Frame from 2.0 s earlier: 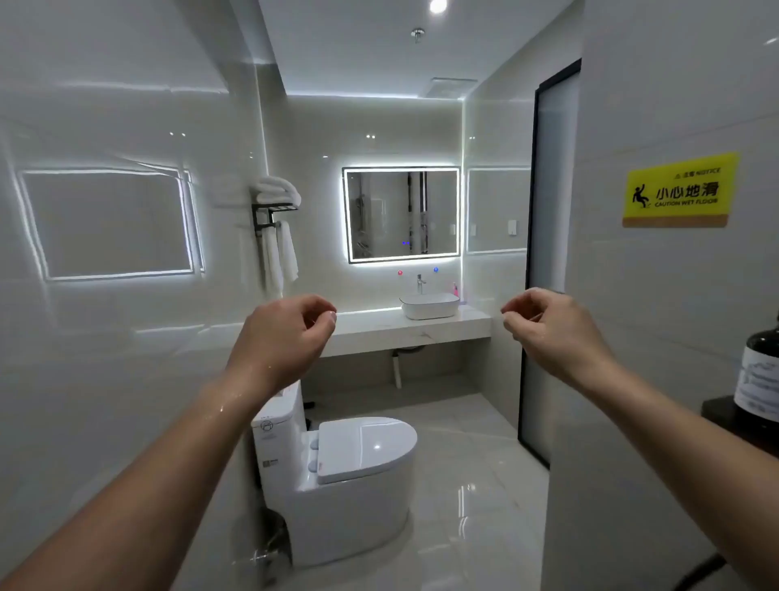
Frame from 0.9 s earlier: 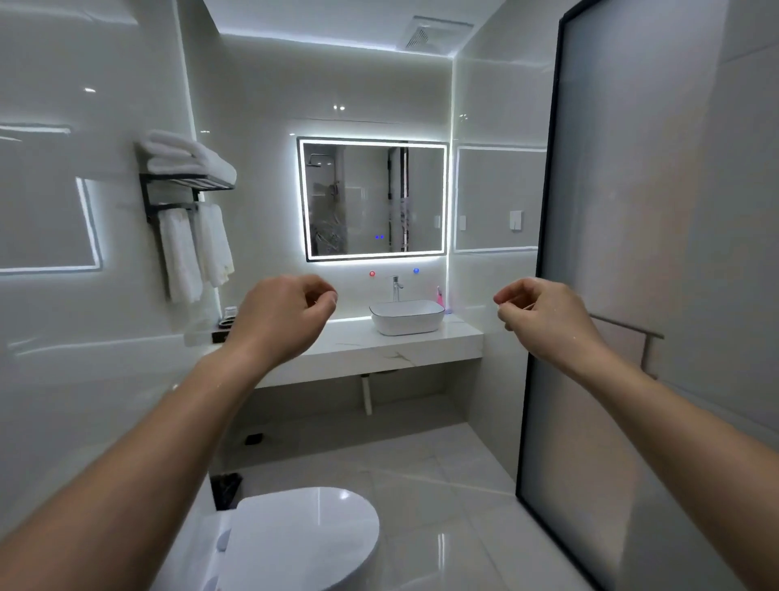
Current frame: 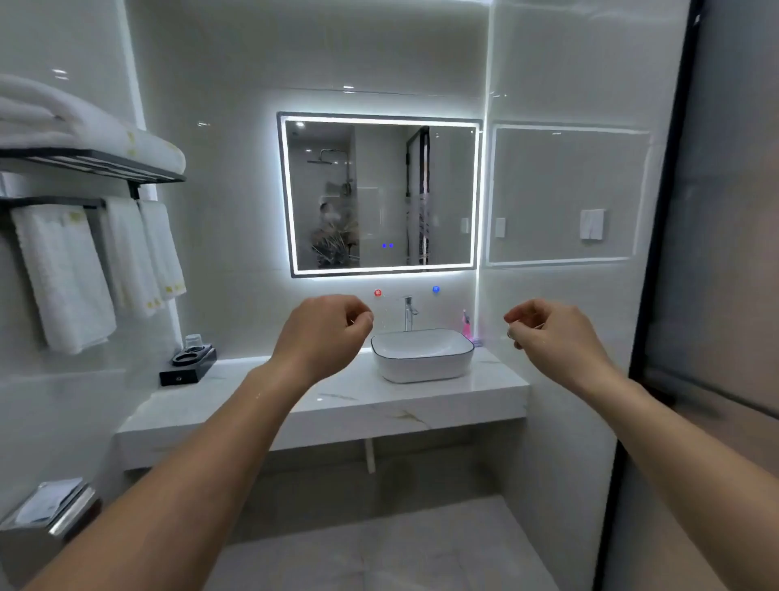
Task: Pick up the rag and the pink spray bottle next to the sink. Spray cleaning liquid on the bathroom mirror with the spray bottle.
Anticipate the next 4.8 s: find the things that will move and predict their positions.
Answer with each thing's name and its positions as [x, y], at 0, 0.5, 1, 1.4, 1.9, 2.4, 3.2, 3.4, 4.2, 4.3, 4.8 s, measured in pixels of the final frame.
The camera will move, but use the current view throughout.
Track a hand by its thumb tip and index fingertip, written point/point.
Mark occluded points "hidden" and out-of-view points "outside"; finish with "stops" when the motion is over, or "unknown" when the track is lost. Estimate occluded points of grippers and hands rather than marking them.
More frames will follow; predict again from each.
pink spray bottle: [466, 328] [466, 328] [466, 328] [466, 328] [466, 328] [464, 328] [474, 323] [467, 313] [368, 260] [362, 257] [358, 253]
blue and white striped rag: [476, 342] [476, 342] [476, 342] [476, 342] [476, 342] [476, 342] [466, 325] [456, 306] [343, 241] [330, 242] [318, 244]
left hand: [365, 309]/[372, 317] [416, 290]/[418, 297] [427, 269]/[430, 274] [435, 273]/[437, 277] [450, 291]/[450, 295] [453, 333]/[453, 334] [465, 324]/[465, 326] [455, 307]/[457, 310] [340, 240]/[331, 244] [325, 240]/[318, 244] [303, 245]/[310, 240]
right hand: [507, 324]/[500, 320] [502, 298]/[496, 295] [483, 275]/[478, 273] [471, 280]/[469, 279] [472, 294]/[470, 295] [460, 325]/[466, 320] [471, 316]/[473, 310] [464, 306]/[461, 300] [362, 247]/[364, 246] [356, 243]/[356, 242] [353, 240]/[351, 240]

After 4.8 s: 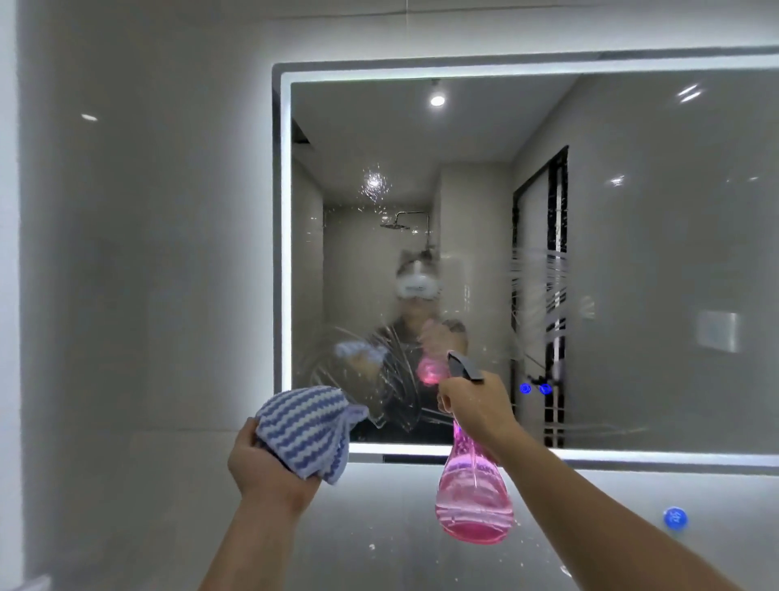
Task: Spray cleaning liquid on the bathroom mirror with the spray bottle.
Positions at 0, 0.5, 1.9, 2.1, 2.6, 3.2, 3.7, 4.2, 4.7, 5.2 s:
pink spray bottle: [470, 469] [493, 470] [692, 509] [711, 506] outside outside outside [652, 468] [552, 471] [493, 489]
blue and white striped rag: [309, 430] [349, 437] [473, 434] [540, 431] [571, 415] [618, 438] [571, 435] [477, 428] [402, 429] [343, 439]
left hand: [268, 413]/[303, 389] [294, 407]/[343, 400] [425, 407]/[457, 400] [492, 391]/[525, 396] [512, 383]/[540, 376] [557, 399]/[591, 398] [527, 399]/[550, 397] [436, 393]/[464, 391] [370, 393]/[393, 391] [316, 401]/[338, 401]
right hand: [449, 402]/[441, 402] [470, 402]/[482, 407] [655, 424]/[663, 427] [680, 422]/[700, 432] [762, 431]/[773, 442] outside [748, 446]/[737, 439] [612, 386]/[620, 397] [509, 394]/[524, 399] [452, 413]/[460, 415]

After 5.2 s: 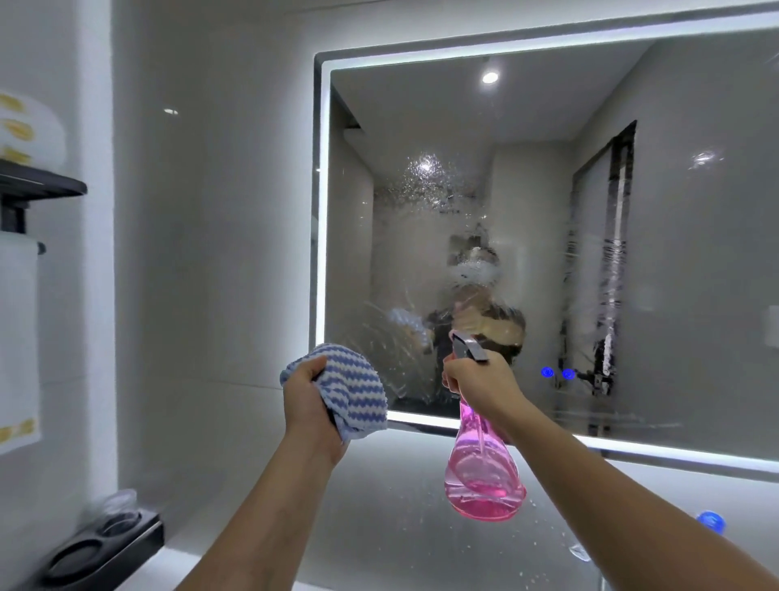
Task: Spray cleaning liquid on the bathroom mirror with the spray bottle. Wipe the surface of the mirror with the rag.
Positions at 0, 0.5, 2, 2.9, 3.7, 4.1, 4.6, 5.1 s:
pink spray bottle: [481, 450] [474, 463] outside outside [499, 451] [380, 397] [377, 390] [426, 381]
blue and white striped rag: [344, 389] [343, 388] [555, 398] [530, 401] [369, 411] [299, 293] [346, 412] [350, 235]
left hand: [330, 358]/[347, 360] [333, 359]/[348, 356] [541, 365]/[561, 369] [522, 368]/[541, 377] [364, 385]/[373, 381] [313, 305]/[308, 313] [353, 436]/[369, 405] [372, 241]/[355, 212]
right hand: [451, 380]/[456, 381] [443, 390]/[448, 394] outside outside [478, 387]/[471, 387] [386, 361]/[379, 363] [376, 352]/[375, 345] [423, 339]/[425, 337]

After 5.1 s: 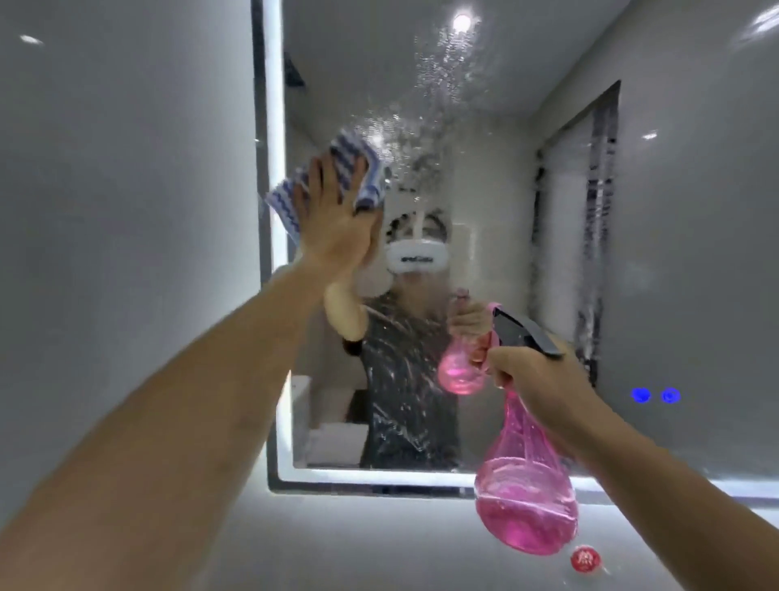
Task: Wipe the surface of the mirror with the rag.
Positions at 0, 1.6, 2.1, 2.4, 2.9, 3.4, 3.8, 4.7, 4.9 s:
pink spray bottle: [522, 461] [696, 460] [771, 476] outside outside outside outside outside outside
blue and white striped rag: [329, 193] [424, 326] [565, 287] [553, 221] [534, 115] [656, 488] [547, 97] [674, 485] [718, 249]
left hand: [368, 202]/[336, 154] [447, 346]/[454, 300] [605, 319]/[621, 257] unknown
right hand: [491, 372]/[511, 374] [644, 370]/[638, 361] [728, 377]/[731, 382] [757, 403]/[759, 409] outside outside outside outside outside

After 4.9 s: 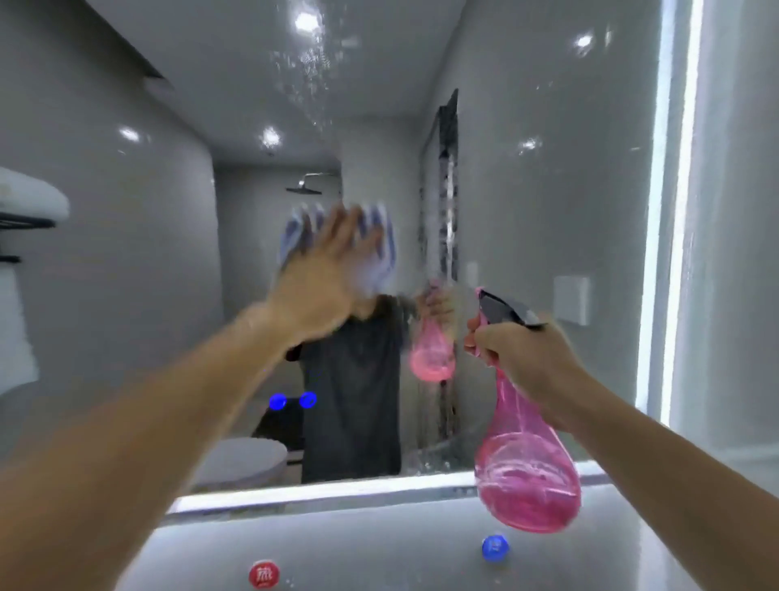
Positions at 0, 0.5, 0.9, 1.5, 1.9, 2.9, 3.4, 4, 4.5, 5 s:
pink spray bottle: [521, 439] [580, 451] [624, 462] [665, 471] [704, 440] outside outside [585, 589] [599, 520] [597, 493]
blue and white striped rag: [338, 250] [440, 393] [375, 295] [513, 458] [423, 177] [548, 116] [567, 516] outside [387, 217] [404, 216]
left hand: [355, 273]/[368, 223] [451, 430]/[485, 382] [395, 316]/[404, 256] [538, 482]/[550, 444] [462, 201]/[460, 135] [594, 130]/[589, 80] [576, 566]/[588, 545] [464, 551]/[459, 552] [357, 153]/[367, 150] [457, 250]/[443, 200]
right hand: [481, 357]/[478, 350] [535, 372]/[536, 363] [579, 378]/[564, 373] [619, 391]/[607, 386] [659, 360]/[639, 352] [730, 367]/[731, 364] [747, 431]/[728, 420] [526, 483]/[522, 483] [540, 413]/[530, 411] [548, 401]/[549, 405]

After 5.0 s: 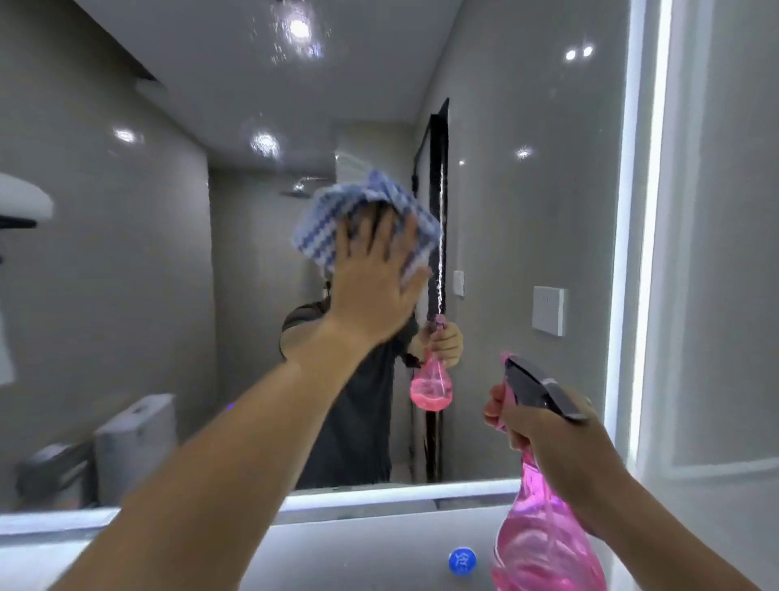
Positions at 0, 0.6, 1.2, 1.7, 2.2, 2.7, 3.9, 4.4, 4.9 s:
pink spray bottle: [543, 518] [621, 532] outside [694, 569] [718, 557] [691, 536] [685, 537] [506, 519] [301, 498]
blue and white striped rag: [368, 227] [384, 204] [481, 532] [470, 539] [455, 374] [519, 304] [542, 475] [325, 124] [248, 469]
left hand: [421, 263]/[407, 212] [431, 234]/[421, 183] [474, 572]/[481, 550] outside/[465, 584] [463, 391]/[477, 345] [556, 328]/[570, 285] [521, 518]/[539, 481] [359, 108]/[351, 46] [258, 450]/[291, 412]
right hand: [499, 420]/[501, 424] [578, 438]/[569, 430] [622, 492]/[602, 476] [653, 486]/[634, 472] [660, 463]/[642, 448] [643, 434]/[635, 430] [633, 488]/[655, 493] unknown

